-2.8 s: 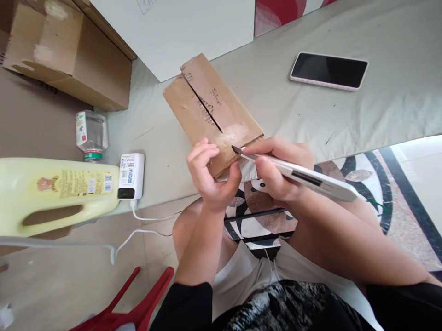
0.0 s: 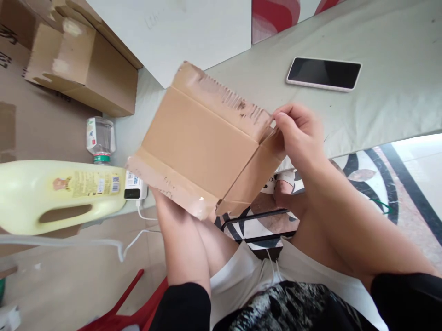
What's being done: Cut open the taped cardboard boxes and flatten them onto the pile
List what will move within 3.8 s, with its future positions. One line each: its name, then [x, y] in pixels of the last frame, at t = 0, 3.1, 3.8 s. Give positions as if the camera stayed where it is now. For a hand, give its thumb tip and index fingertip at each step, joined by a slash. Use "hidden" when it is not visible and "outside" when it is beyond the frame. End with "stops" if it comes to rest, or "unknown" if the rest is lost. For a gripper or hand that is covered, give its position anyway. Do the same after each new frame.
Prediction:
left hand: [146, 150]/[169, 144] [123, 154]/[133, 166] [128, 151]/[129, 176]
right hand: [273, 116]/[273, 127] [267, 50]/[266, 45] unknown

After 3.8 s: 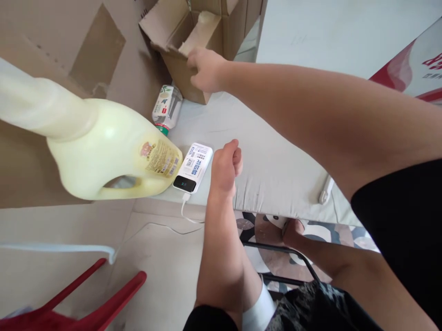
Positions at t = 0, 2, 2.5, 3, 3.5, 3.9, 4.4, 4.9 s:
brown cardboard box with torn tape marks: hidden [314, 152] [301, 159] [301, 156] [299, 162] [308, 168] [308, 169] [309, 172]
left hand: [236, 141]/[224, 166] [303, 140]/[299, 159] [308, 152]/[297, 134] [298, 153]/[295, 147] [287, 175]/[295, 170] [317, 194]/[305, 183] [306, 196]/[313, 185] [305, 201]/[318, 185]

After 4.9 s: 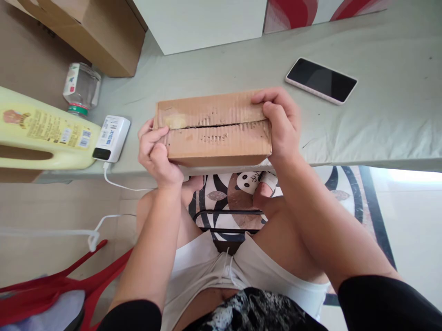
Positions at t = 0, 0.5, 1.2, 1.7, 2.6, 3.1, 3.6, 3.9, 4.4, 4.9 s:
brown cardboard box with torn tape marks: [214, 129] [210, 124] [190, 89] [199, 61] [191, 102] [191, 99] [187, 94] [186, 94] [192, 97] [197, 99]
white utility knife: hidden hidden [248, 133] [248, 133] [248, 133] [254, 115] [241, 156] [238, 158] [236, 155] [298, 134]
left hand: [156, 148]/[168, 131] [153, 133]/[165, 116] [123, 111]/[133, 102] [170, 102]/[197, 126] [162, 113]/[179, 102] [163, 112]/[180, 104] [160, 112]/[183, 101] [160, 110]/[183, 101] unknown
right hand: [267, 96]/[250, 106] [260, 103]/[249, 105] [246, 104]/[240, 102] [231, 124]/[225, 90] [255, 109]/[249, 110] [255, 116]/[254, 100] [212, 144]/[222, 139] [215, 148]/[218, 144] [213, 139]/[219, 140] [266, 114]/[263, 125]

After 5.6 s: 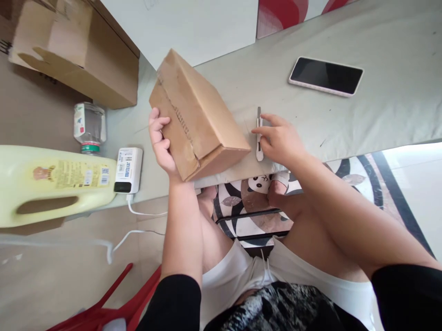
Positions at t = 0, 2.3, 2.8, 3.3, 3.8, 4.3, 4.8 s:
brown cardboard box with torn tape marks: [197, 118] [219, 132] [215, 128] [213, 134] [212, 140] [221, 87] outside
right hand: [262, 140]/[251, 133] [285, 106]/[276, 107] [285, 104]/[281, 99] [278, 107]/[277, 106] [254, 139]/[257, 121] [252, 134]/[261, 138] outside

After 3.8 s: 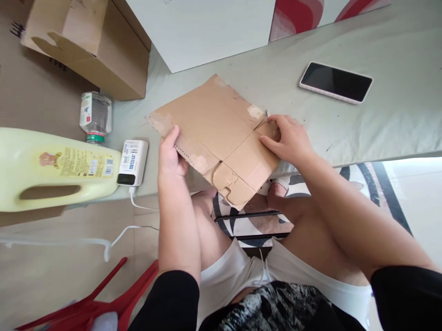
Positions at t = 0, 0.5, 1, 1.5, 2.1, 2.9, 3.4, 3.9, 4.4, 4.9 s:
brown cardboard box with torn tape marks: [218, 138] [231, 86] outside outside outside hidden hidden hidden hidden hidden
brown cardboard box with notched flaps: [91, 48] [91, 48] [91, 48] [91, 48] [91, 48] [90, 59] [181, 151] [229, 139] [233, 134] [236, 132]
left hand: [175, 124]/[179, 122] [168, 119]/[167, 117] [163, 114]/[187, 120] [181, 100]/[203, 110] [134, 120]/[157, 129] [132, 135]/[136, 139] unknown
right hand: [261, 139]/[265, 122] [263, 134]/[271, 138] outside unknown

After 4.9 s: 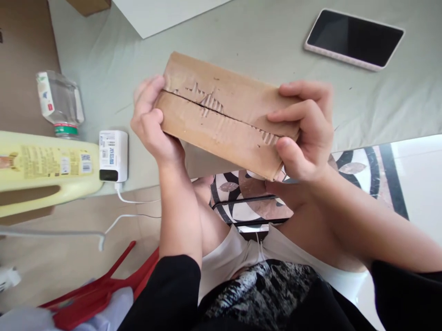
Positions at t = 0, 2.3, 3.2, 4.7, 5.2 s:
brown cardboard box with notched flaps: [224, 118] [213, 70] [209, 72] [231, 128] [231, 128]
white utility knife: [261, 123] [261, 123] [269, 113] [260, 121] [261, 119]
right hand: [282, 145]/[263, 122] [258, 151]/[241, 116] [272, 128]/[277, 104] [264, 126]/[249, 117] [263, 126]/[253, 115]

